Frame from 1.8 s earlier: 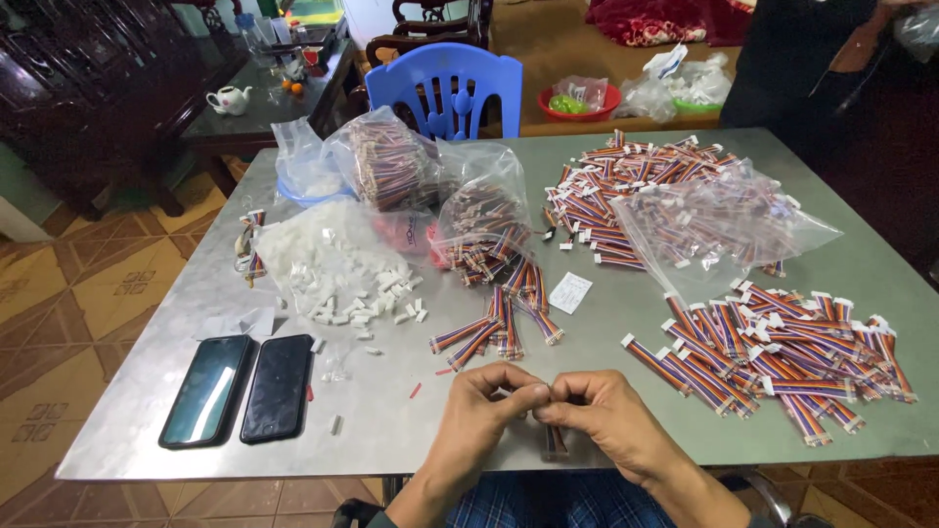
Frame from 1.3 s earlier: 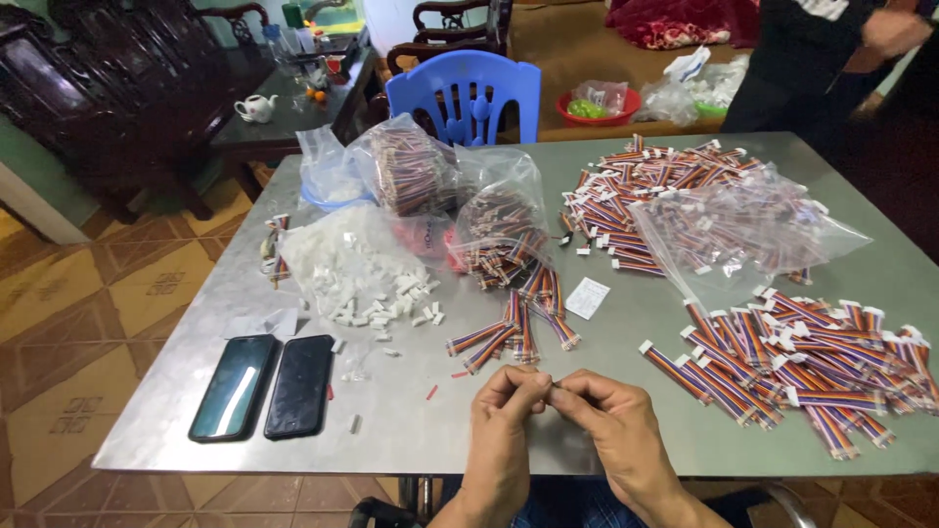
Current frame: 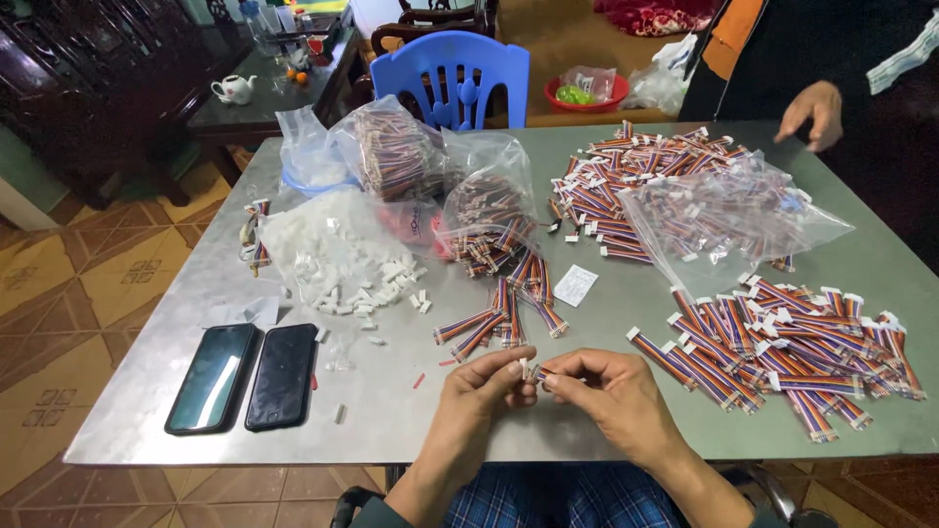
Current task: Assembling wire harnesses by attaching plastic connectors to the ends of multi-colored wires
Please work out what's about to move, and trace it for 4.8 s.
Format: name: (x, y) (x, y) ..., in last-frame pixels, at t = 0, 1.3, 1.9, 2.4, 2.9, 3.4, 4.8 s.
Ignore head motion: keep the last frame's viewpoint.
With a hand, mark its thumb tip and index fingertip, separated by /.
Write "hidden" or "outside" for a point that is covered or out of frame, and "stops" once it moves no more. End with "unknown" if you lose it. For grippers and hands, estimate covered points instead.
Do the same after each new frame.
white plastic connector: (525, 368) (540, 384) (537, 383) (539, 387) (541, 387) (538, 385) hidden
left hand: (520, 366)/(535, 352) (531, 385)/(544, 368) (532, 384)/(541, 370) (537, 386)/(546, 376) (538, 387)/(547, 375) (537, 382)/(544, 374) (537, 373)/(540, 392)
right hand: (548, 379)/(543, 386) (550, 391)/(557, 405) (551, 390)/(552, 403) (551, 388)/(555, 399) (548, 391)/(560, 405) (548, 391)/(551, 401) (544, 385)/(543, 395)

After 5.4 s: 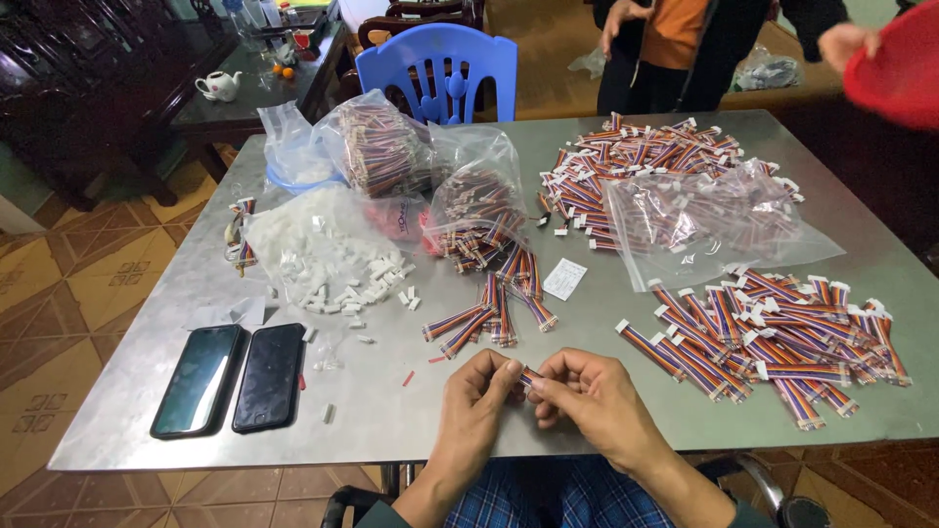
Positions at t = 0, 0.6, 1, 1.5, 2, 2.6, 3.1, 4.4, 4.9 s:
multi-colored ribbon wire: (534, 380) (532, 381) (528, 378) (534, 376) (533, 377) (533, 377) (561, 394) (647, 361) (647, 361)
multi-colored ribbon wire: (453, 321) (453, 321) (453, 321) (453, 321) (453, 321) (453, 321) (453, 321) (541, 354) (551, 363)
white plastic connector: hidden hidden hidden hidden hidden hidden (533, 360) (607, 346) (607, 346)
left hand: (516, 363)/(515, 389) (520, 362)/(519, 390) (523, 364)/(525, 385) (517, 358)/(515, 386) (522, 362)/(521, 384) (512, 357)/(509, 382) (489, 354)/(496, 338) (545, 388)/(520, 348) (550, 390)/(527, 345)

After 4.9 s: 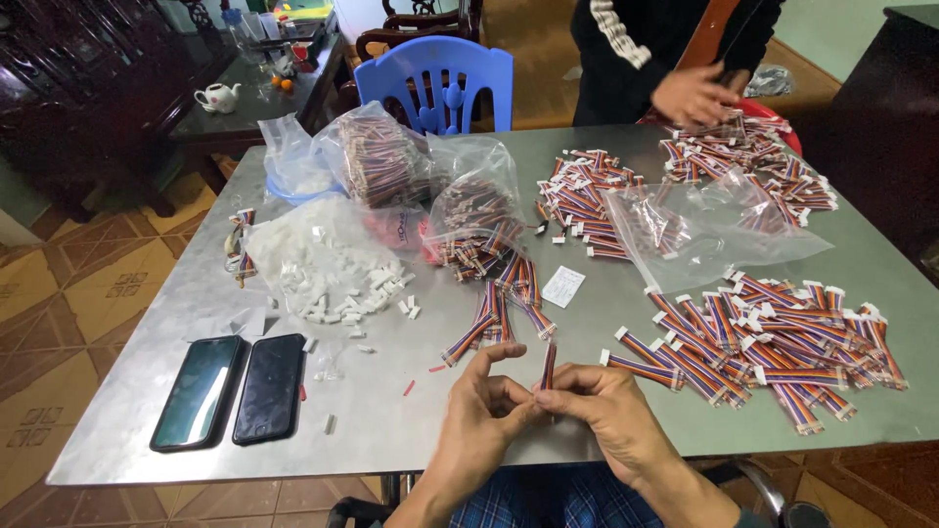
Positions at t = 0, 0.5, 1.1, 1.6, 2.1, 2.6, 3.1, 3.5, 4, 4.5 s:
multi-colored ribbon wire: (549, 371) (552, 388) (549, 429) (564, 435) (542, 370) (531, 378) (536, 373) (537, 375) (537, 378) (543, 381)
white plastic connector: hidden hidden hidden hidden hidden hidden (516, 365) (521, 368) (525, 373) (530, 379)
left hand: (549, 399)/(525, 353) (552, 419)/(537, 362) (544, 389)/(537, 395) (545, 385)/(532, 401) (471, 370)/(463, 335) (404, 341)/(405, 332) (517, 371)/(513, 361) (517, 368)/(521, 359) (521, 370)/(526, 363) (530, 375)/(533, 369)
right hand: (537, 398)/(542, 404) (544, 381)/(560, 392) (530, 406)/(543, 416) (536, 411)/(556, 419) (545, 376)/(541, 380) (533, 382)/(534, 391) (541, 378)/(535, 383) (541, 381)/(532, 383) (541, 382)/(536, 390) (546, 384)/(553, 402)

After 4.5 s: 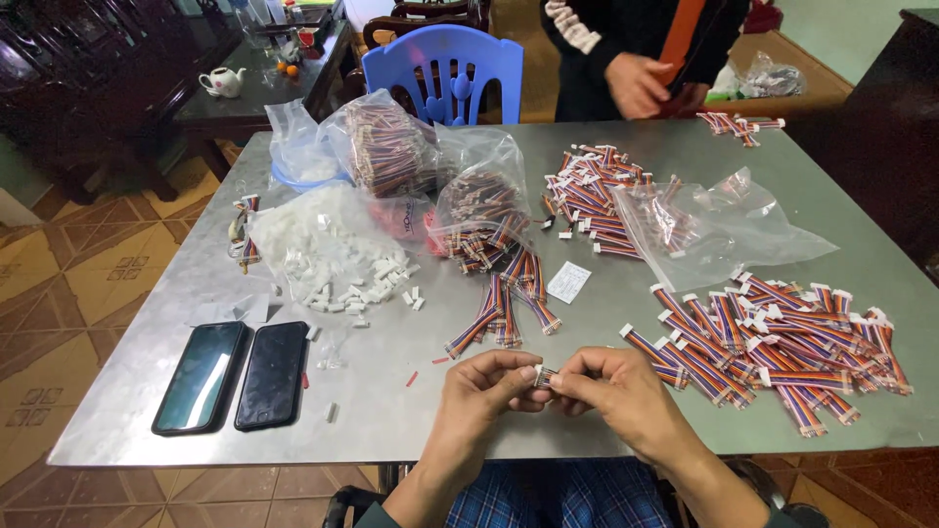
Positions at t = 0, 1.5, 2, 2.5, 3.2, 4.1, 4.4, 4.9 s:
right hand: (553, 379)/(558, 397) (542, 376)/(549, 393) (547, 379)/(556, 395) (551, 380)/(561, 396) (545, 382)/(552, 396) (540, 390)/(551, 400) (543, 380)/(549, 389) (539, 384)/(542, 387)

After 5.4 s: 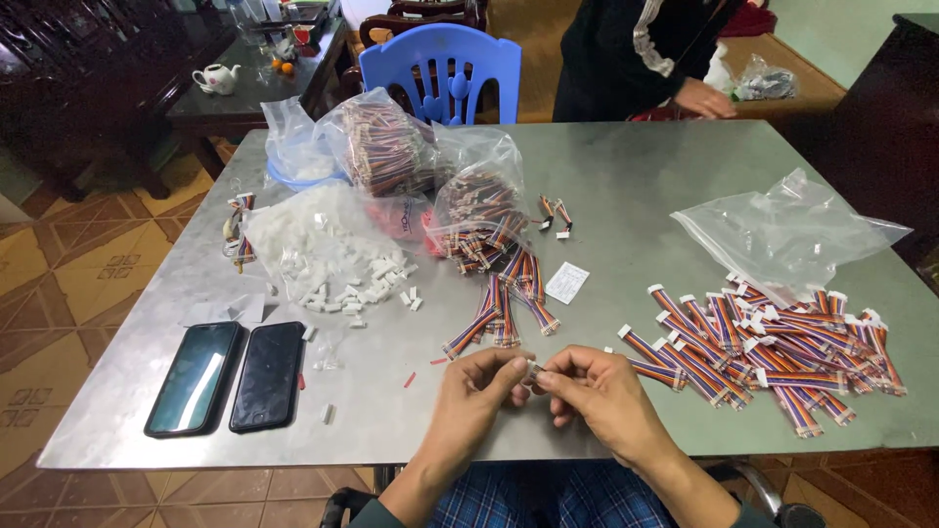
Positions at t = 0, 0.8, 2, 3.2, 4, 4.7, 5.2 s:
multi-colored ribbon wire: (538, 374) (536, 379) (617, 347) (637, 345) stops
multi-colored ribbon wire: (467, 336) (467, 336) (474, 328) (548, 367) (555, 408) (566, 440) (533, 381)
white plastic connector: (530, 368) hidden (586, 339) (615, 329) stops
left hand: (525, 362)/(536, 361) (520, 360)/(521, 390) (471, 346)/(468, 317) (547, 401)/(522, 363) (540, 380)/(542, 374) (551, 397)/(542, 402) (526, 370)/(512, 396)
right hand: (538, 377)/(542, 388) (533, 372)/(533, 388) (595, 350)/(596, 353) (533, 379)/(541, 389) (537, 385)/(564, 408) (537, 415)/(565, 421) (529, 388)/(533, 407)

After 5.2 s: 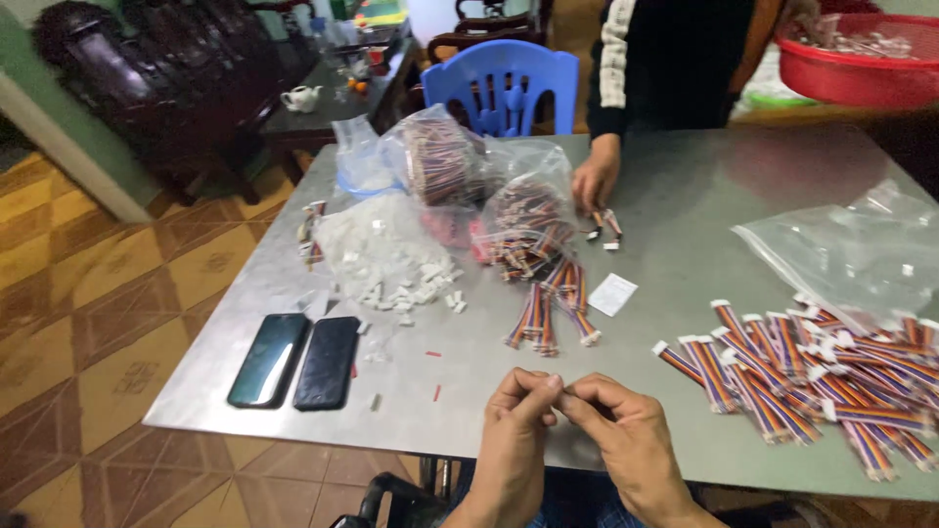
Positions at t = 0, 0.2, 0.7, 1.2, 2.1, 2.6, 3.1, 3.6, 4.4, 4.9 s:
multi-colored ribbon wire: (562, 392) (563, 392) (565, 391) (564, 389) (562, 379) (568, 393) (558, 391) (585, 369) (577, 374) (570, 380)
handful of white connectors: hidden hidden hidden (406, 279) (460, 355) stops
left hand: (556, 380)/(541, 404) (537, 428)/(503, 377) (443, 314)/(425, 299) (429, 290)/(422, 283) (549, 385)/(551, 369) (559, 388)/(556, 392) (550, 384)/(544, 395) (415, 368)/(400, 357) (563, 379)/(563, 374) (553, 369)/(564, 359)
right hand: (558, 398)/(561, 417) (567, 403)/(562, 411) (566, 395)/(567, 410) (563, 392)/(572, 408) (564, 383)/(565, 396) (566, 400)/(572, 417) (559, 402)/(557, 405) (588, 376)/(587, 381) (580, 381)/(574, 384) (575, 387)/(570, 392)

